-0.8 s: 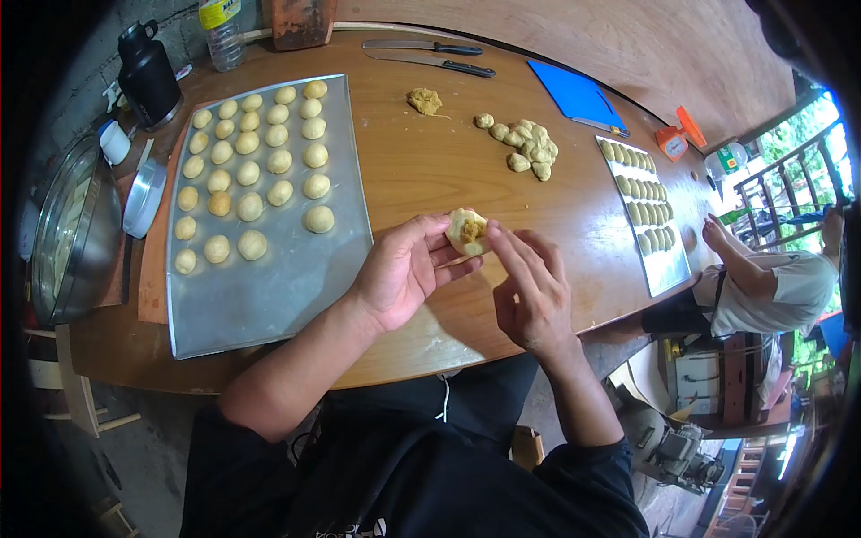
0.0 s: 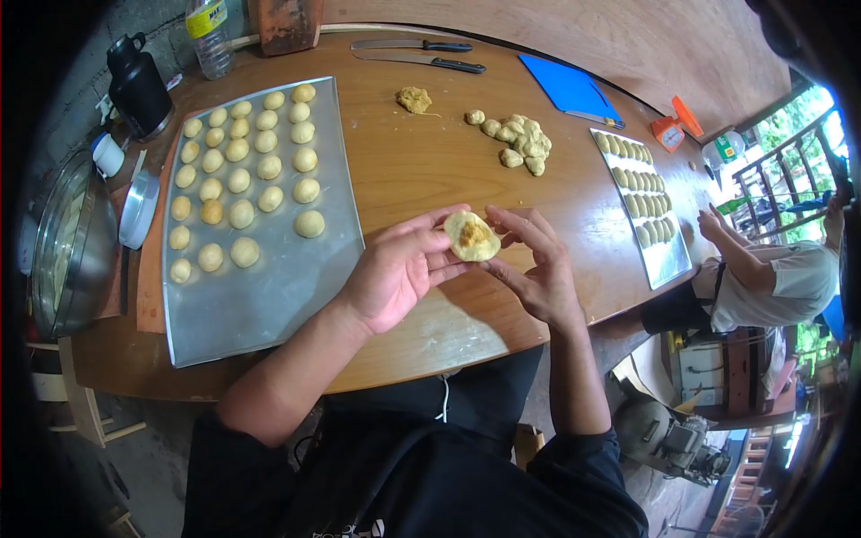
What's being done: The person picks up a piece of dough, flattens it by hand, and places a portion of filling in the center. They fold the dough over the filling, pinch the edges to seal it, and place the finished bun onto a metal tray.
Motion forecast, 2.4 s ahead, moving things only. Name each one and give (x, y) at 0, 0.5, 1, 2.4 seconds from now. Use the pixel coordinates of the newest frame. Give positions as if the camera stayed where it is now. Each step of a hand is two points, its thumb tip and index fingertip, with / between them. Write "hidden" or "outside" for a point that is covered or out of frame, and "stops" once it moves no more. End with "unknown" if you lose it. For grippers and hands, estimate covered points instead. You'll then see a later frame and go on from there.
dough piece with filling: (471, 237) (471, 248) (471, 243) (423, 192)
left hand: (433, 223)/(470, 213) (470, 272)/(475, 216) (459, 249)/(468, 230) (427, 195)/(418, 163)
right hand: (481, 265)/(488, 210) (474, 270)/(485, 239) (469, 259)/(477, 234) (433, 206)/(431, 179)

